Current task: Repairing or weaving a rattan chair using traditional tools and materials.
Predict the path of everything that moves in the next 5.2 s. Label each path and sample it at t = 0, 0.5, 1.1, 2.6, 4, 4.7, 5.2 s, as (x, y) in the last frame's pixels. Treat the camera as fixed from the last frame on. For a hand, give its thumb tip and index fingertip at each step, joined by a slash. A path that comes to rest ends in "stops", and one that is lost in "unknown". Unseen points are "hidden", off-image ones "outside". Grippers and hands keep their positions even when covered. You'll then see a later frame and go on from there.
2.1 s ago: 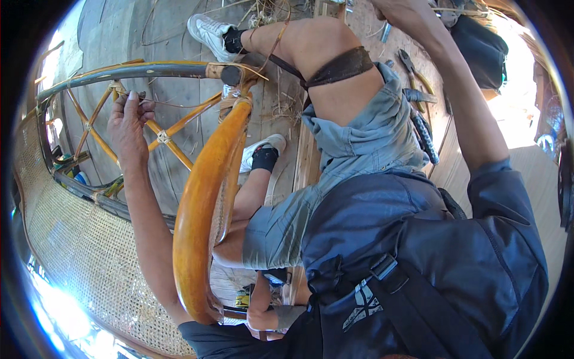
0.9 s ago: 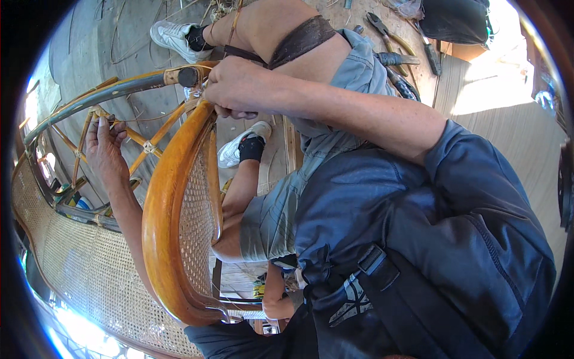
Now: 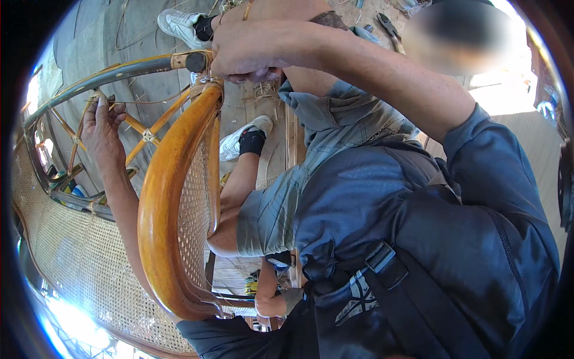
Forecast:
right hand: (222, 75)/(236, 81) outside outside (240, 66)/(238, 74) (242, 69)/(241, 66) (241, 71)/(239, 69) (251, 81)/(249, 77)

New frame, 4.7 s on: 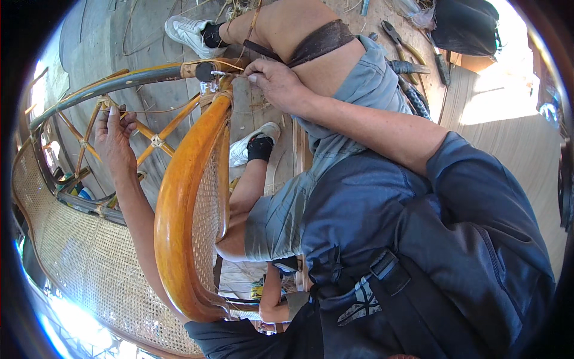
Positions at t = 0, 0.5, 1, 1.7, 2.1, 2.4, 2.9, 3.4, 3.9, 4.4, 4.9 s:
long thin rattan strip: (251, 27) (254, 26) (245, 40) (232, 65) (266, 42) (254, 27) (236, 29) (272, 39) (284, 43) (268, 38) (240, 28)
small glue applicator stick: (231, 75) (243, 82) hidden hidden hidden hidden hidden hidden hidden hidden hidden
left hand: (112, 109)/(115, 106) (109, 108)/(112, 103) (114, 109)/(116, 102) (130, 108)/(137, 102) (179, 99)/(186, 93) (189, 97)/(195, 92) (198, 95)/(205, 90) (197, 97)/(208, 95) (191, 101)/(201, 99) (200, 96)/(210, 96) (208, 96)/(214, 90)
right hand: (249, 80)/(247, 78) (258, 90)/(257, 86) outside (277, 62)/(270, 59) (331, 134)/(330, 111) (272, 101)/(276, 84) (271, 100)/(271, 103) (275, 95)/(273, 92) (241, 99)/(242, 98) (261, 102)/(263, 101) (264, 103)/(267, 102)

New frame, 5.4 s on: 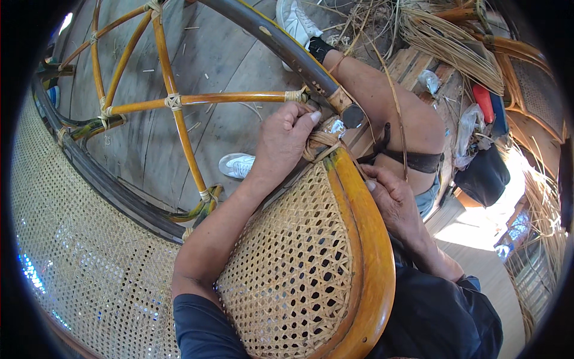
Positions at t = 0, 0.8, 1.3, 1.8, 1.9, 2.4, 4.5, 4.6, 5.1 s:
long thin rattan strip: (398, 112) (399, 113) (402, 123) (329, 136) (331, 128) (330, 134) (250, 27) (228, 39) outside
left hand: (315, 115)/(312, 119) (316, 122)/(321, 120) (324, 121)/(322, 119) (329, 125)/(327, 113) (328, 121)/(329, 113) (327, 119)/(334, 123) (325, 112)/(322, 115) (315, 115)/(315, 116) (309, 109)/(314, 113)
right hand: (367, 182)/(358, 172) (369, 182)/(361, 180) (382, 200)/(382, 192) (277, 105)/(294, 116) (276, 92)/(293, 106) (305, 107)/(320, 112) unknown

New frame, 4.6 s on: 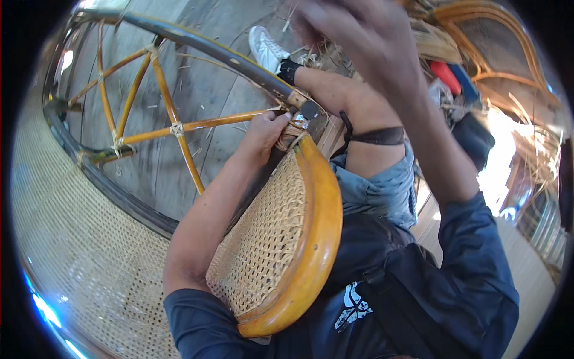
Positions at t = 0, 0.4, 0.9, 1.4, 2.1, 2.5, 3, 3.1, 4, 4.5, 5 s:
long thin rattan strip: (215, 63) (243, 26) (233, 20) (289, 91) (279, 100) (237, 102) (264, 99) (320, 129) (308, 237) (300, 238) (305, 246)
knife with wrapped handle: hidden (422, 168) (422, 168) (422, 168) hidden hidden hidden hidden (413, 166) (436, 160) (436, 160)
left hand: (292, 115)/(293, 118) (287, 111)/(292, 115) (287, 109)/(296, 117) (295, 114)/(298, 114) (302, 116)/(296, 112) (297, 119)/(298, 112) (295, 117)/(298, 112) (294, 111)/(295, 109) (280, 107)/(287, 117) (289, 106)/(294, 115) (283, 109)/(282, 115)
right hand: (312, 9)/(291, 8) (319, 130)/(315, 122) (317, 137)/(322, 138) (348, 162)/(348, 167) (332, 144)/(342, 146) (293, 115)/(284, 95) (297, 126)/(304, 126) (351, 152)/(349, 154) (422, 176)/(424, 167) (413, 185)/(414, 183) (410, 188)/(415, 186)

